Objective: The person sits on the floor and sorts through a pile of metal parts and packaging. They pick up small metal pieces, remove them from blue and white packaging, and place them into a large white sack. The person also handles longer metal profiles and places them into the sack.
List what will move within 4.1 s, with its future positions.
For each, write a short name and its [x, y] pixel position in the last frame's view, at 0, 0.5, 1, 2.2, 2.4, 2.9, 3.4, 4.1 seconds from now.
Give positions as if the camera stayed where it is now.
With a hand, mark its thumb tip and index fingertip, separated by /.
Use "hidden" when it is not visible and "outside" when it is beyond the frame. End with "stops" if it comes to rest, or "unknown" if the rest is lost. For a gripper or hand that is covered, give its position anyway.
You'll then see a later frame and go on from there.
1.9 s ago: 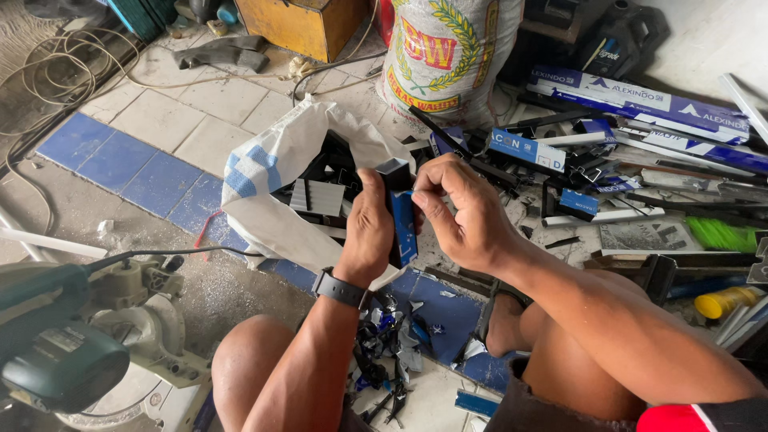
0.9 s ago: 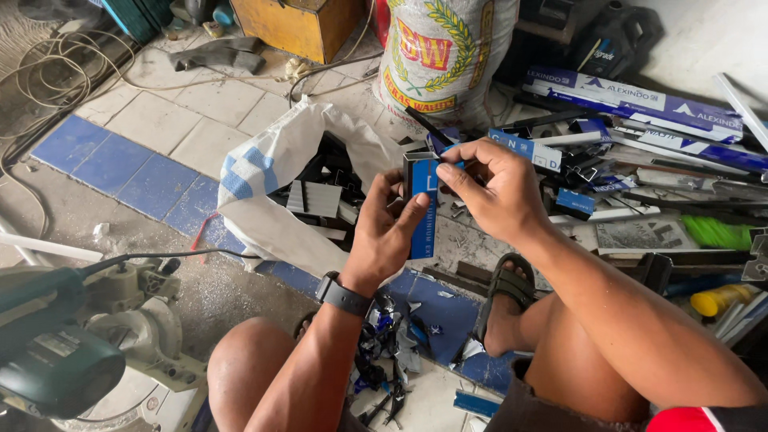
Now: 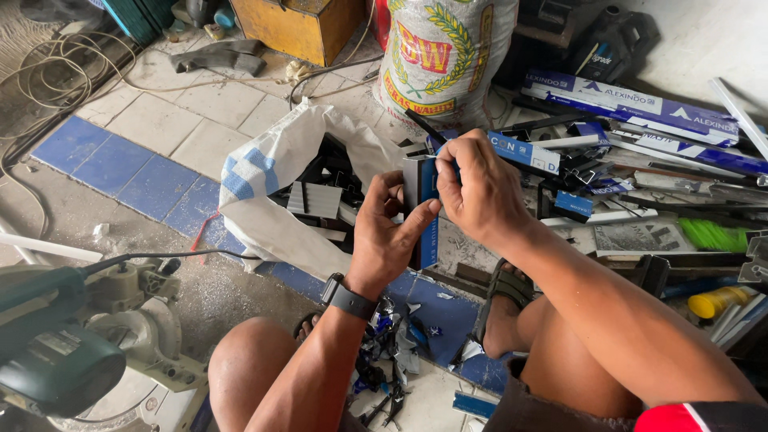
short dark rectangular aluminium tube: [420, 210] [393, 190] [322, 188] [310, 200] stops
light blue protective film: [428, 214] [400, 215] [451, 259] hidden hidden hidden hidden hidden
left hand: [430, 203]/[407, 182] [379, 168]/[380, 162] [324, 183]/[315, 199] [333, 173]/[323, 163] [313, 179]/[314, 175] [356, 193]/[352, 191] [438, 211]/[432, 208] [455, 245]/[458, 251]
right hand: [444, 160]/[447, 162] [439, 190]/[433, 197] [457, 243]/[455, 259] [395, 235]/[419, 237] [390, 219]/[401, 221] [402, 207]/[406, 208] [559, 179]/[570, 181] [460, 199]/[469, 179]

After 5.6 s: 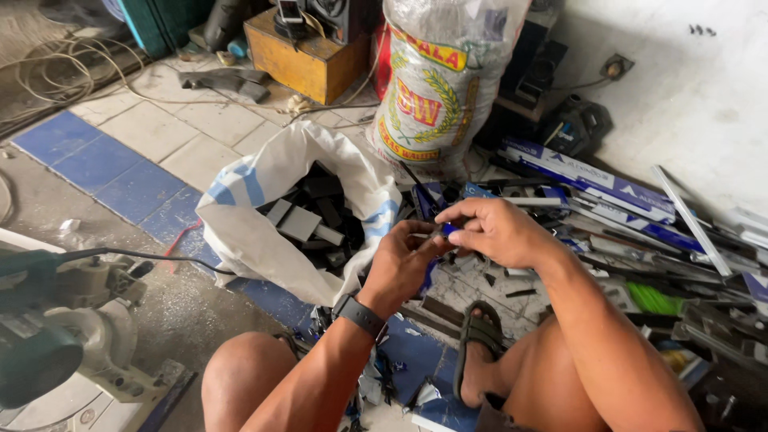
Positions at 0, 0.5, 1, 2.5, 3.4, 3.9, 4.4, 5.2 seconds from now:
thin dark aluminium strip: [430, 234] [446, 232] [453, 223] [453, 231] [445, 222] [441, 225] [440, 222] [453, 222]
narrow strip of dark film: hidden hidden hidden hidden hidden hidden [463, 204] [528, 185]
left hand: [441, 236]/[436, 229] [445, 231]/[444, 230] [446, 232]/[443, 232] [452, 239]/[449, 234] [442, 231]/[441, 227] [439, 227]/[434, 224] [424, 230]/[431, 226] [422, 238]/[429, 238]
right hand: [450, 237]/[437, 220] [451, 237]/[447, 227] [466, 231]/[465, 226] [459, 240]/[461, 233] [453, 229]/[454, 220] [460, 216]/[457, 219] [483, 199]/[478, 201] [566, 170]/[570, 173]

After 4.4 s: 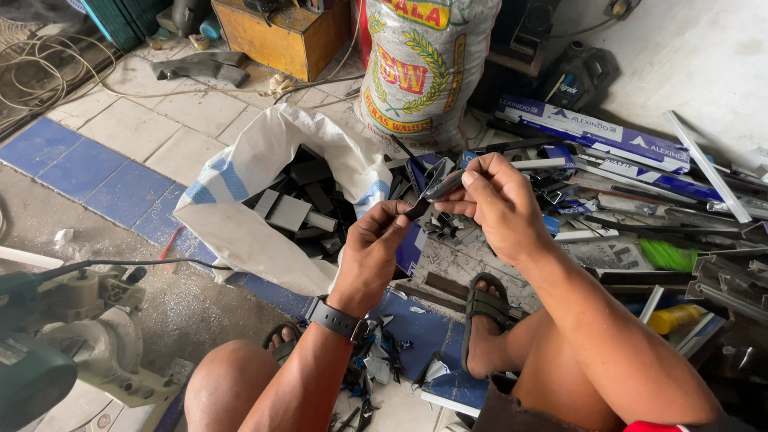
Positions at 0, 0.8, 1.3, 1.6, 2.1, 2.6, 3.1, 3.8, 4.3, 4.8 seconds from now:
wide black aluminium profile with purple wrap: [409, 250] [409, 258] [402, 254] [394, 263] [386, 249] [404, 257] hidden hidden [334, 216] [339, 211]
thin dark aluminium strip: [422, 204] [438, 203] [415, 182] [393, 197] hidden hidden hidden hidden hidden hidden
small narrow aluminium offcut: hidden hidden hidden hidden [441, 201] [424, 217] [420, 233] [425, 214] [306, 163] hidden
narrow strip of dark film: [446, 182] [519, 152] [508, 177] hidden hidden hidden hidden hidden hidden hidden
left hand: [406, 214]/[414, 210] [406, 222]/[414, 222] [389, 215]/[395, 214] [379, 229]/[378, 225] [385, 205]/[373, 191] [413, 224]/[421, 223] [413, 232]/[419, 233] [409, 228]/[415, 223] [317, 177]/[319, 170] [323, 176]/[305, 167]
right hand: [467, 175]/[462, 177] [561, 131]/[565, 134] [523, 158]/[512, 154] [458, 215]/[442, 196] [440, 209]/[435, 187] [428, 221]/[423, 214] [431, 223]/[428, 228] [455, 177]/[445, 179] [438, 202]/[420, 204] [383, 246]/[386, 185]

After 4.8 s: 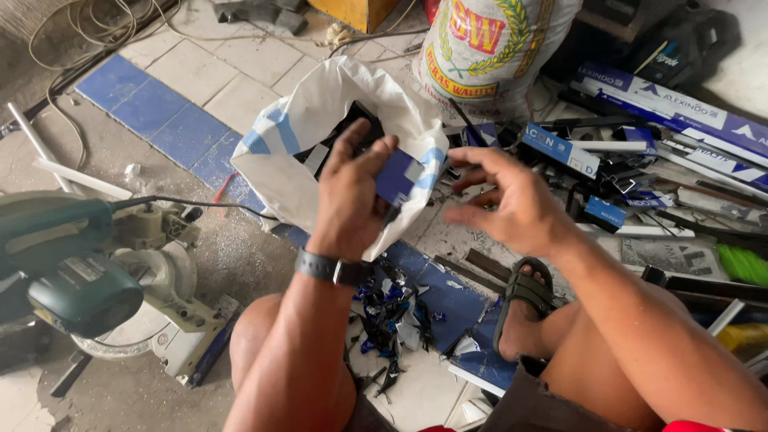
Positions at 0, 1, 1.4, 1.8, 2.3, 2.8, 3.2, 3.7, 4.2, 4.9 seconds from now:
wide black aluminium profile with purple wrap: [397, 178] [458, 182] [464, 187] [465, 183] [463, 186] [452, 181] [447, 182] [435, 186] [429, 186] [396, 160]
purple and white protective film: hidden [459, 179] [463, 184] [465, 182] [463, 185] [452, 179] [445, 181] [432, 191] [428, 192] [451, 202]
left hand: [386, 138]/[366, 126] [434, 174]/[447, 161] [440, 178]/[453, 165] [447, 178]/[454, 165] [445, 178]/[452, 175] [429, 172]/[439, 171] [425, 169]/[437, 166] [421, 157]/[426, 168] [415, 148]/[416, 166] [353, 126]/[362, 151]
right hand: [441, 220]/[451, 154] [494, 156]/[495, 152] [499, 161]/[499, 166] [507, 148]/[506, 156] [501, 160]/[499, 167] [492, 166]/[490, 179] [475, 167]/[483, 150] [455, 182]/[464, 179] [457, 190]/[461, 180] [456, 210]/[461, 214]

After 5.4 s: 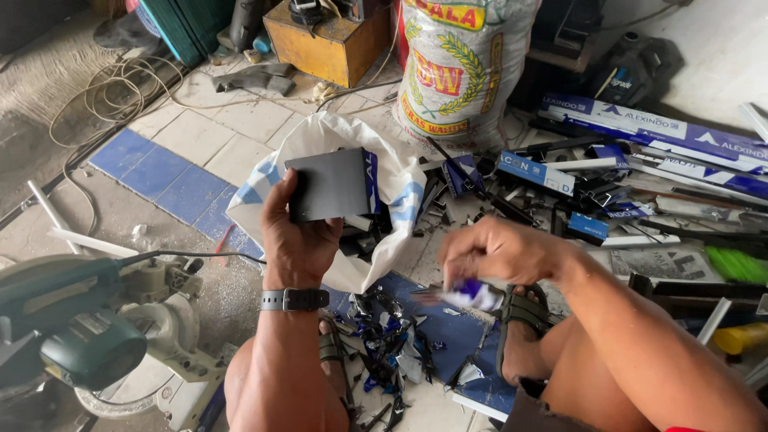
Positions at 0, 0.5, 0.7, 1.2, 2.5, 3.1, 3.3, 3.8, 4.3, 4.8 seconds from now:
wide black aluminium profile with purple wrap: [332, 184] [379, 208] [386, 210] [365, 188] [408, 194] [415, 215] [415, 214] [397, 197] [351, 185] [344, 187]
left hand: [295, 172]/[307, 179] [341, 181]/[354, 192] [357, 188]/[363, 198] [329, 164]/[339, 181] [422, 212]/[422, 204] [432, 216]/[430, 208] [426, 212]/[423, 208] [398, 194]/[394, 194] [340, 178]/[346, 176] [320, 173]/[326, 171]
right hand: [446, 272]/[444, 280] [430, 198]/[423, 188] [430, 194]/[435, 192] [429, 227]/[428, 239] [442, 190]/[440, 174] [444, 188]/[442, 192] [439, 193]/[442, 195] [431, 213]/[432, 216] [432, 262]/[440, 276] [414, 288]/[418, 286]

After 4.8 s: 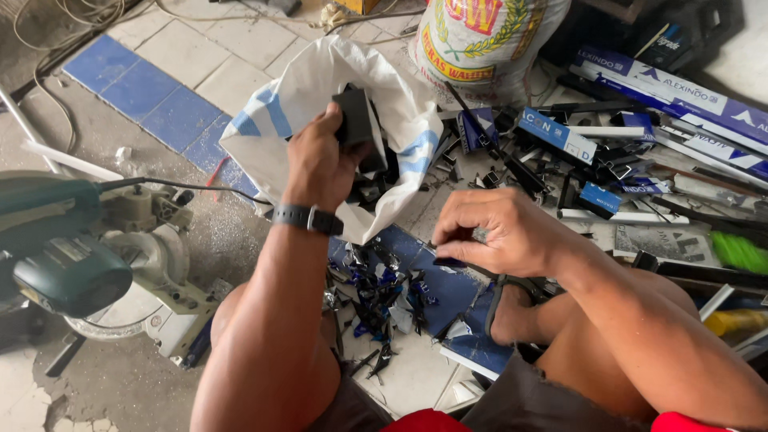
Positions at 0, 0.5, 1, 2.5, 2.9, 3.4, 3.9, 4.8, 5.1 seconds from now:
handful of small metal offcuts: hidden hidden hidden [487, 192] [494, 200] [503, 168] [368, 141] hidden hidden
left hand: [333, 105]/[338, 105] [318, 86]/[329, 74] [331, 116]/[352, 126] [477, 270]/[486, 242] [486, 293]/[471, 273] [475, 266]/[468, 274] [458, 294]/[456, 308] [445, 286]/[434, 285] [447, 302]/[428, 306]
right hand: [434, 249]/[439, 247] [418, 286]/[423, 288] [325, 315]/[334, 320] [477, 206]/[483, 175] [495, 215]/[486, 198] [511, 170]/[502, 162] [367, 139]/[364, 121] [480, 222]/[510, 186] [491, 213]/[499, 200]

